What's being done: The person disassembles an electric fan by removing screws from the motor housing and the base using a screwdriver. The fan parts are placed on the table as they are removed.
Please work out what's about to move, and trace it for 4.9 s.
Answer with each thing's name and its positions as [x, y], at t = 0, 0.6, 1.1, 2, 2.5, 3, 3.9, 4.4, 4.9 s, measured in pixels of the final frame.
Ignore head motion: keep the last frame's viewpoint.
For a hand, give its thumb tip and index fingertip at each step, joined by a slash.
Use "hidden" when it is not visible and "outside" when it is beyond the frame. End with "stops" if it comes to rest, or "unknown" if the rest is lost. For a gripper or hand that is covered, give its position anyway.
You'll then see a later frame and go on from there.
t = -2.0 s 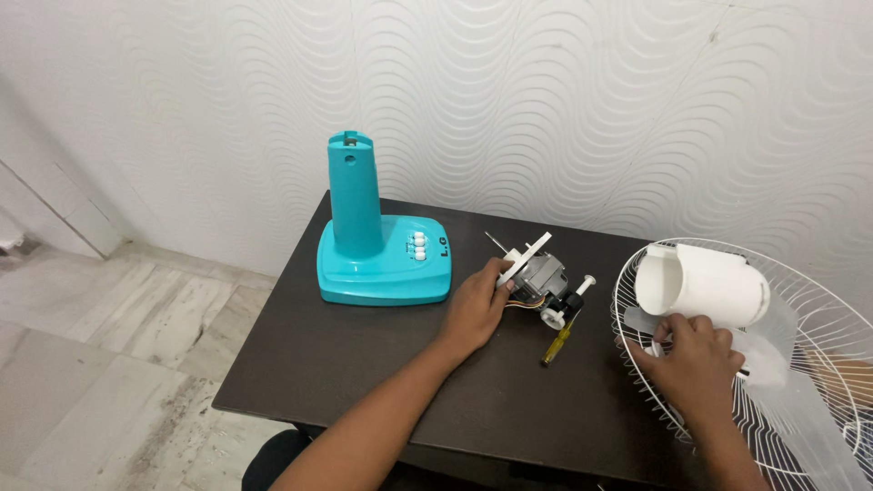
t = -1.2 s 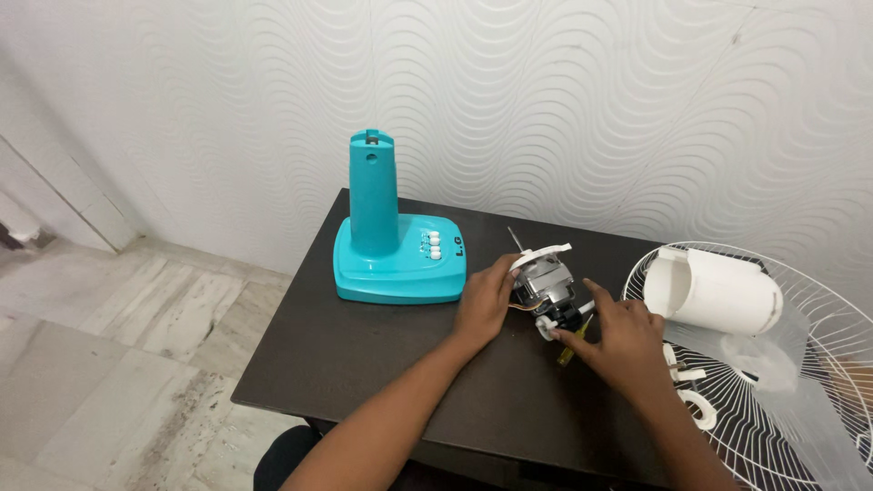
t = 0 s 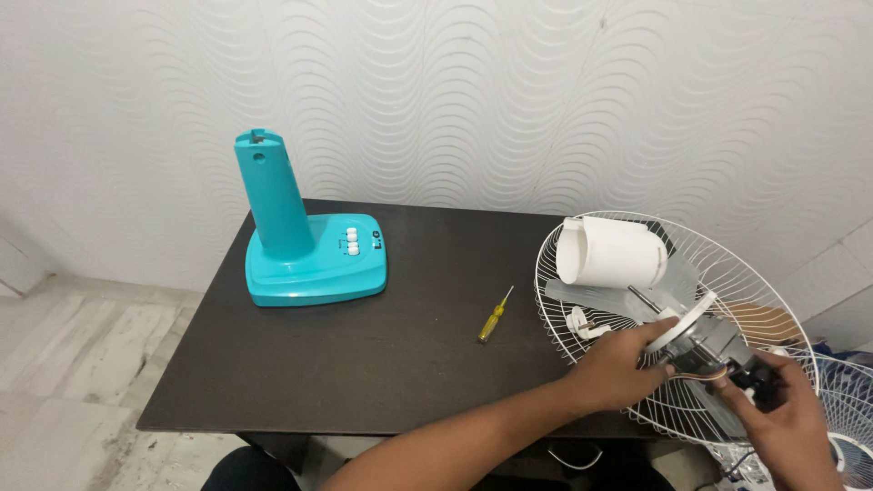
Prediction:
fan motor with white mounting plate: [709, 346] [698, 354] [693, 360] [685, 355] stops
turquoise fan base: [308, 247] [308, 247] [308, 247] [434, 266] [442, 249] [432, 270] [455, 225] [440, 217] [444, 216]
yellow screwdriver: [495, 316] [495, 316] [495, 316] [530, 304] hidden hidden [486, 341] [513, 326] [540, 311]
left hand: [673, 373]/[678, 319] [616, 370]/[622, 338] [292, 234]/[206, 202] [417, 240]/[399, 206] [399, 219]/[399, 212] [392, 222]/[369, 184] [432, 258]/[408, 211] stops
right hand: [718, 383]/[748, 363] [712, 402]/[738, 376] [708, 356]/[745, 336] [521, 307]/[521, 279] [512, 298]/[558, 237] [494, 288]/[500, 244] [478, 303]/[459, 304] [522, 314]/[522, 292] [552, 319]/[559, 322]

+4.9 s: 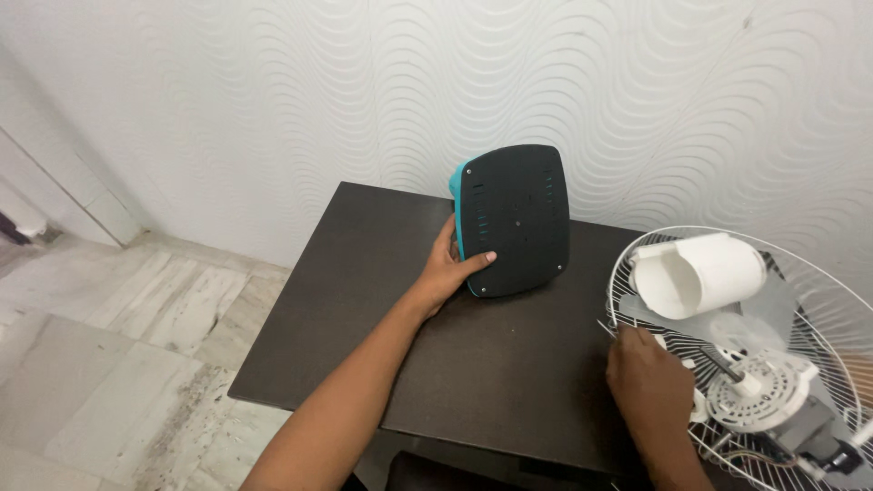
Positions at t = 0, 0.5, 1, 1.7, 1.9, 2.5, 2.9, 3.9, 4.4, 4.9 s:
turquoise fan base: [511, 221] [524, 232] [530, 235] [535, 233] [536, 233] [532, 231] [530, 231] [520, 235] stops
yellow screwdriver: [610, 333] [575, 307] [541, 330] [534, 333] [534, 336] [518, 315] [511, 314] [512, 343] stops
small silver screw: [483, 291] [483, 291] [483, 291] [483, 291] [503, 307] [497, 305] [495, 306] [482, 303] stops
left hand: [492, 258]/[467, 211] [503, 266]/[480, 222] [509, 270]/[490, 223] [515, 268]/[494, 228] [517, 266]/[494, 225] [513, 264]/[491, 232] [512, 264]/[487, 229] [502, 267]/[482, 227] stops
right hand: [619, 342]/[626, 345] [577, 329]/[574, 297] [530, 328]/[532, 318] [526, 335]/[526, 321] [524, 329]/[529, 322] [506, 320]/[522, 322] [509, 330]/[515, 313] [502, 341]/[510, 323] stops

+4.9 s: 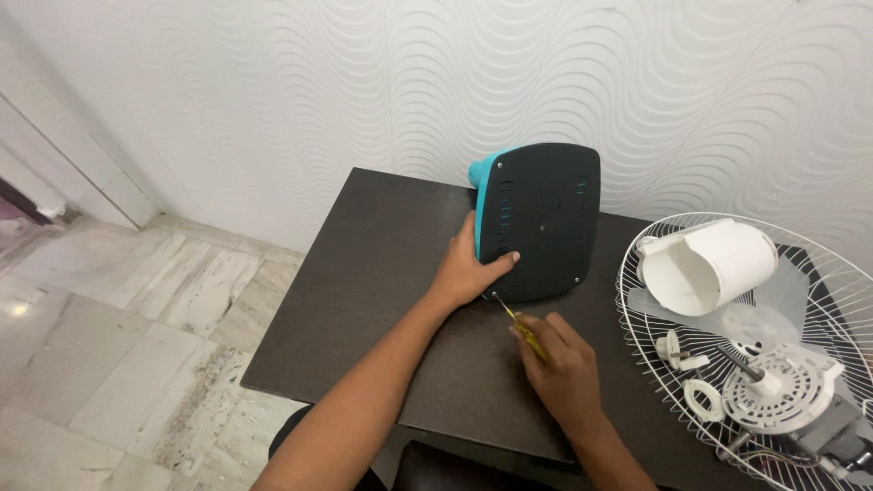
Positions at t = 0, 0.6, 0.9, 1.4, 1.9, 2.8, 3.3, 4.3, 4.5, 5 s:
yellow screwdriver: [525, 334] [523, 333] [528, 332] [527, 334] [525, 335] [526, 332] [525, 332] [525, 322] stops

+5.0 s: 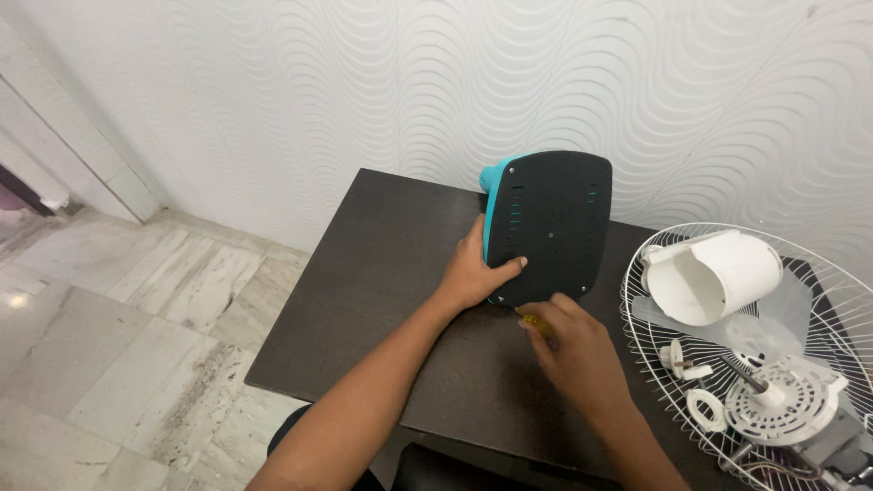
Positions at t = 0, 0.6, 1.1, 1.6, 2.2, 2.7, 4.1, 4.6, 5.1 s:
turquoise fan base: [547, 230] [548, 232] [551, 232] [549, 233] [548, 235] [542, 230] [489, 209] [490, 209] [499, 214]
yellow screwdriver: [532, 321] [532, 322] [539, 320] [519, 309] [520, 315] [549, 316] [571, 261] [598, 265] [572, 300]
small silver screw: [501, 299] [499, 301] [504, 301] [500, 300] [497, 303] [531, 294] hidden [564, 268] [564, 268]
left hand: [523, 262]/[506, 226] [523, 263]/[506, 223] [526, 264]/[508, 225] [515, 242]/[506, 229] [512, 241]/[506, 229] [504, 232]/[500, 218] [453, 200]/[458, 200] [458, 213]/[452, 194] [481, 249]/[458, 197]
right hand: [523, 326]/[526, 313] [519, 325]/[531, 310] [538, 327]/[538, 312] [496, 310]/[511, 302] [498, 307]/[509, 301] [534, 302]/[537, 296] [571, 268]/[572, 267] [583, 273]/[594, 251] [563, 298]/[565, 285]

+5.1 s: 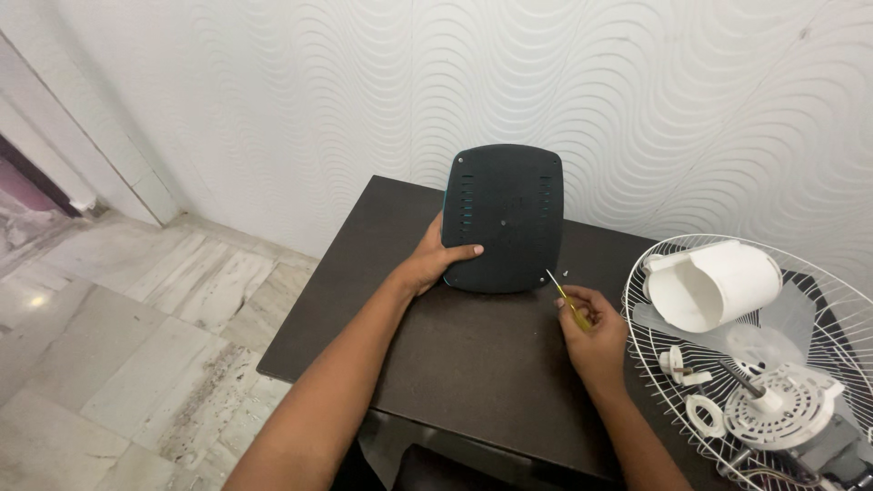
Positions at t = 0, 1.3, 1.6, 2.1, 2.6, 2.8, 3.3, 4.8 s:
yellow screwdriver: [572, 306] [577, 309] [576, 309] [555, 296] [568, 303] [557, 300] [558, 298] [565, 326]
left hand: [482, 252]/[462, 202] [483, 259]/[475, 225] [484, 259]/[480, 227] stops
right hand: [562, 303]/[565, 291] [567, 302]/[573, 296] [563, 304]/[569, 297] [547, 293]/[567, 301] [566, 306]/[566, 293] [554, 303]/[572, 307] [554, 302]/[571, 313] [554, 322]/[563, 309]

